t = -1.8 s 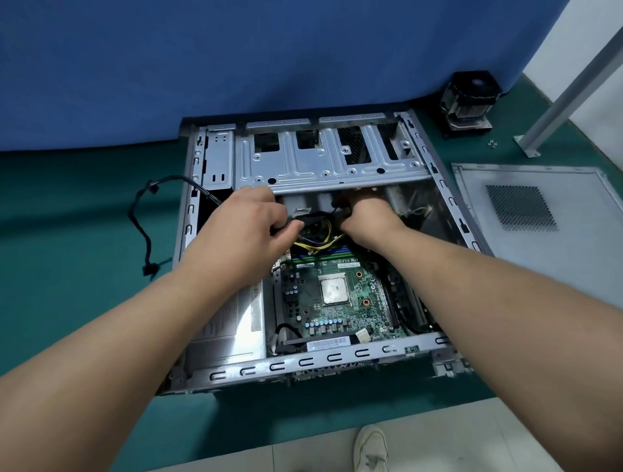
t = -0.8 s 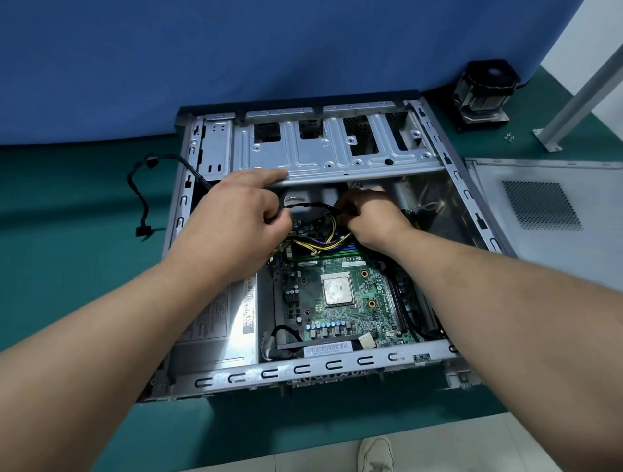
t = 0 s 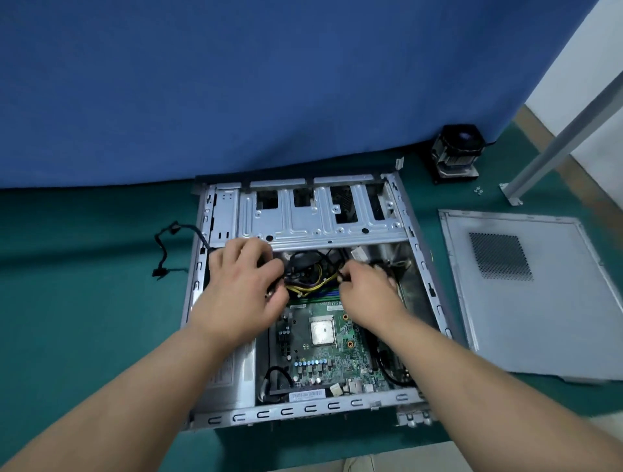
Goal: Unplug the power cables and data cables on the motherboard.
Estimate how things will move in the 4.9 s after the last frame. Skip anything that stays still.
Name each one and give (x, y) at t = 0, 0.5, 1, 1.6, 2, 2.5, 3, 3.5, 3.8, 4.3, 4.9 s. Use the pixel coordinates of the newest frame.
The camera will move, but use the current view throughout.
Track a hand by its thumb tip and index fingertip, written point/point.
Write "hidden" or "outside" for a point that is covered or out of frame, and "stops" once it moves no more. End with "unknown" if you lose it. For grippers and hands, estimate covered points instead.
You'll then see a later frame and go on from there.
black SATA power cable with several connectors: (206, 245) (215, 244) (259, 250) (284, 123) (314, 162) (335, 216) (342, 225) (345, 217) (347, 227) (362, 263) (370, 272)
left hand: (281, 281)/(273, 284) (289, 278)/(284, 282) (257, 259)/(259, 248) (265, 70)/(249, 104) (259, 91)/(267, 106) (283, 232)/(298, 219) (317, 243)/(334, 260) (359, 243)/(371, 250) (379, 278)/(367, 260) (356, 300)/(357, 276) (367, 290)/(368, 314)
right hand: (349, 282)/(344, 281) (315, 297)/(312, 258) (318, 255)/(318, 258) (303, 172)/(304, 197) (331, 223)/(334, 208) (373, 227)/(370, 249) (362, 245)/(352, 259) (348, 252)/(336, 258) (353, 251)/(341, 252) (344, 214)/(347, 241) (366, 214)/(352, 253)

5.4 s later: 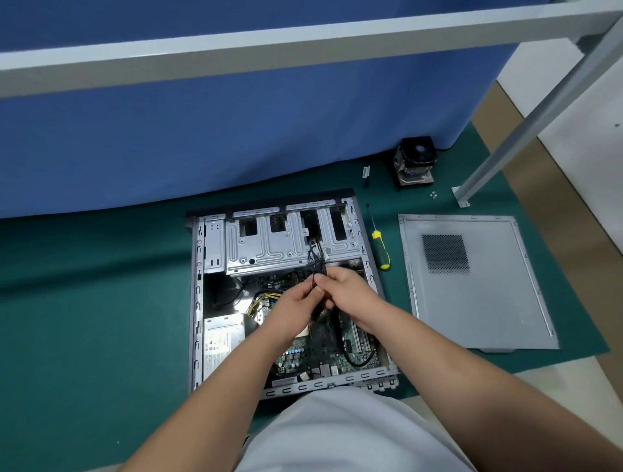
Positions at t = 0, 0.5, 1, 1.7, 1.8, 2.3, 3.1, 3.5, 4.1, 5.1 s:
black SATA power cable with several connectors: (317, 267) (314, 256) (312, 264) (385, 170) (388, 177) (381, 165) (378, 177) stops
yellow and black motherboard power cable bundle with white plug: (269, 298) (269, 298) (269, 298) (269, 298) (269, 298) (269, 298) (269, 298) (269, 298) (269, 298) (283, 298)
left hand: (321, 286)/(331, 283) (293, 227)/(310, 238) (275, 221)/(286, 235) (292, 195)/(289, 192) (290, 200)/(285, 199) (287, 204)/(281, 201) (287, 201)/(281, 200) (289, 223)/(288, 203) (256, 293)/(257, 264) (236, 286)/(247, 260)
right hand: (317, 276)/(315, 280) (322, 269)/(320, 281) (321, 268)/(331, 274) (391, 185)/(383, 197) (393, 189)/(386, 201) (379, 178)/(389, 182) (374, 197)/(384, 190) (361, 248)/(361, 238) (321, 310)/(303, 281) (308, 277)/(308, 275)

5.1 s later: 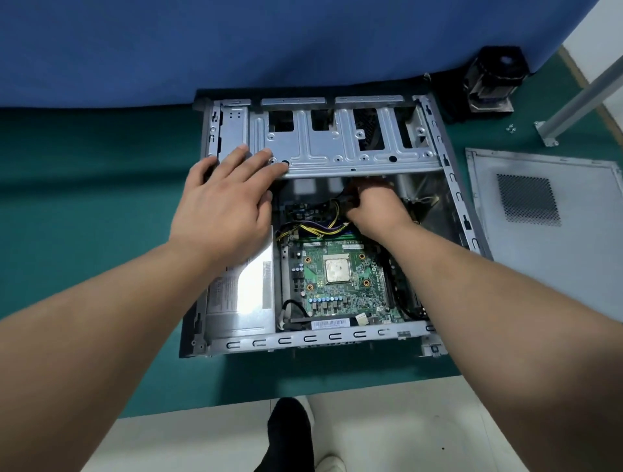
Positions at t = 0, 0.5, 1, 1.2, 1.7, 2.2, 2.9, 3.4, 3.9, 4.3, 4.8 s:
yellow and black motherboard power cable bundle with white plug: (319, 230) (320, 228) (321, 227) (320, 228) (319, 228) (319, 229) (297, 235) stops
right hand: (351, 210)/(350, 209) (335, 205)/(331, 197) (342, 204)/(330, 195) (342, 204)/(329, 196) (340, 204)/(332, 193) (337, 204)/(328, 195) (324, 223)/(328, 204) (310, 215)/(299, 208) (300, 211)/(297, 208) stops

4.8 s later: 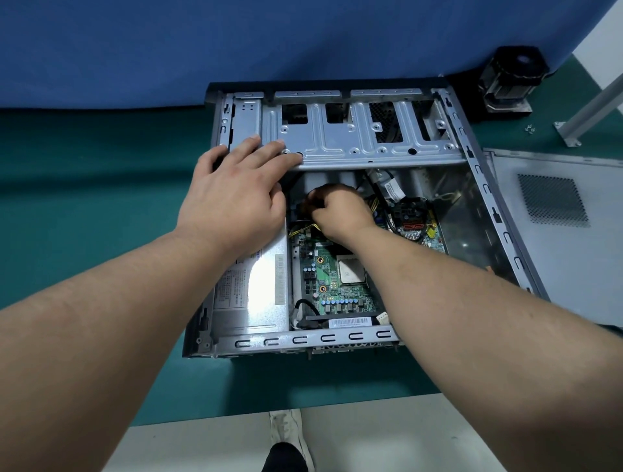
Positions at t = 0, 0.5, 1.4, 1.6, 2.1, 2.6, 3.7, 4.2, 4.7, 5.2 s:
yellow and black motherboard power cable bundle with white plug: (308, 228) (308, 228) (339, 225) (343, 222) (342, 222) (342, 219) (337, 217) stops
left hand: (275, 185)/(295, 151) (275, 185)/(296, 152) (293, 183)/(304, 152) (319, 211)/(325, 189) (364, 271)/(378, 263) (354, 265)/(377, 257) (341, 260)/(376, 255) stops
right hand: (312, 209)/(307, 209) (381, 203)/(378, 198) (386, 205)/(371, 191) (378, 203)/(364, 187) (380, 203)/(360, 186) (377, 198)/(362, 192) (388, 197)/(363, 186) (386, 196)/(370, 185) (391, 199)/(368, 187) (390, 201)/(364, 185)

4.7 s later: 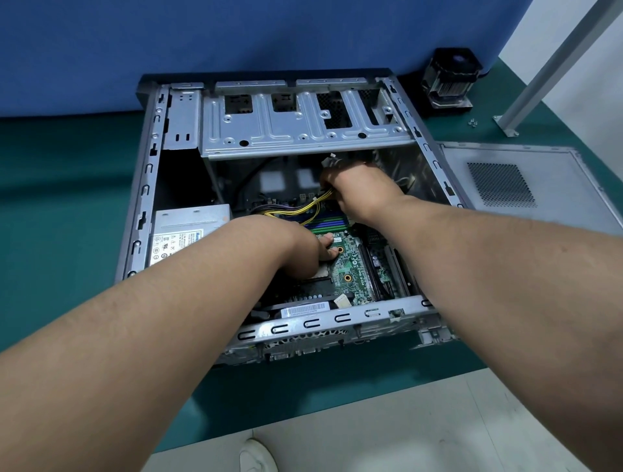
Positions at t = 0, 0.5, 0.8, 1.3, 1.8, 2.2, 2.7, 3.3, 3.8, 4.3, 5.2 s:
yellow and black motherboard power cable bundle with white plug: (295, 210) (296, 209) (296, 209) (295, 208) (295, 208) (295, 208) (316, 208) (312, 207) (233, 157) (189, 159) (183, 161)
thin black cable with white label: (246, 179) (246, 179) (246, 179) (246, 179) (246, 179) (246, 179) (246, 179) (246, 179) hidden hidden (215, 175)
left hand: (305, 256)/(339, 248) (305, 255)/(340, 246) (310, 258)/(339, 248) (312, 260)/(341, 250) (305, 261)/(341, 249) (306, 275)/(335, 251) (274, 220)/(288, 201) (260, 216)/(284, 214) (250, 192)/(223, 196) (192, 177)/(188, 181) (158, 198)/(168, 169)
right hand: (350, 190)/(325, 180) (349, 192)/(321, 179) (354, 189)/(328, 179) (360, 210)/(370, 202) (363, 223)/(399, 217) (370, 208)/(399, 215) (375, 200)/(404, 213) (376, 204)/(404, 214) (377, 201)/(407, 214) (339, 233)/(325, 224) (257, 222)/(239, 221)

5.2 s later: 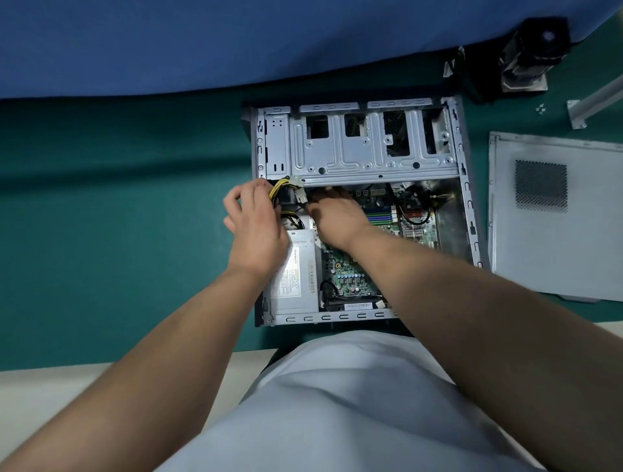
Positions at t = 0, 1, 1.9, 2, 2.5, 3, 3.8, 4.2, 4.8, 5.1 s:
yellow and black motherboard power cable bundle with white plug: (278, 187) (298, 193) (316, 195) (312, 191) (307, 201) (318, 204) (329, 213) (331, 210) (310, 187) (312, 199)
thin black cable with white label: (304, 206) (327, 239) (364, 225) (367, 216) (371, 172) (353, 160) (237, 140) (200, 157) (222, 156) (222, 156)
left hand: (266, 219)/(270, 196) (284, 218)/(291, 210) (322, 212)/(323, 215) (321, 211)/(323, 209) (317, 214)/(318, 213) (321, 217)/(317, 209) (325, 224)/(320, 213) (320, 219)/(312, 216) (310, 203)/(305, 208) (313, 208)/(309, 206)
right hand: (323, 220)/(308, 213) (336, 248)/(338, 245) (382, 227)/(380, 230) (395, 219)/(391, 220) (419, 146)/(411, 158) (405, 174)/(393, 182) (274, 104)/(264, 113) (228, 127)/(184, 132) (302, 123)/(307, 149) (297, 192)/(306, 182)

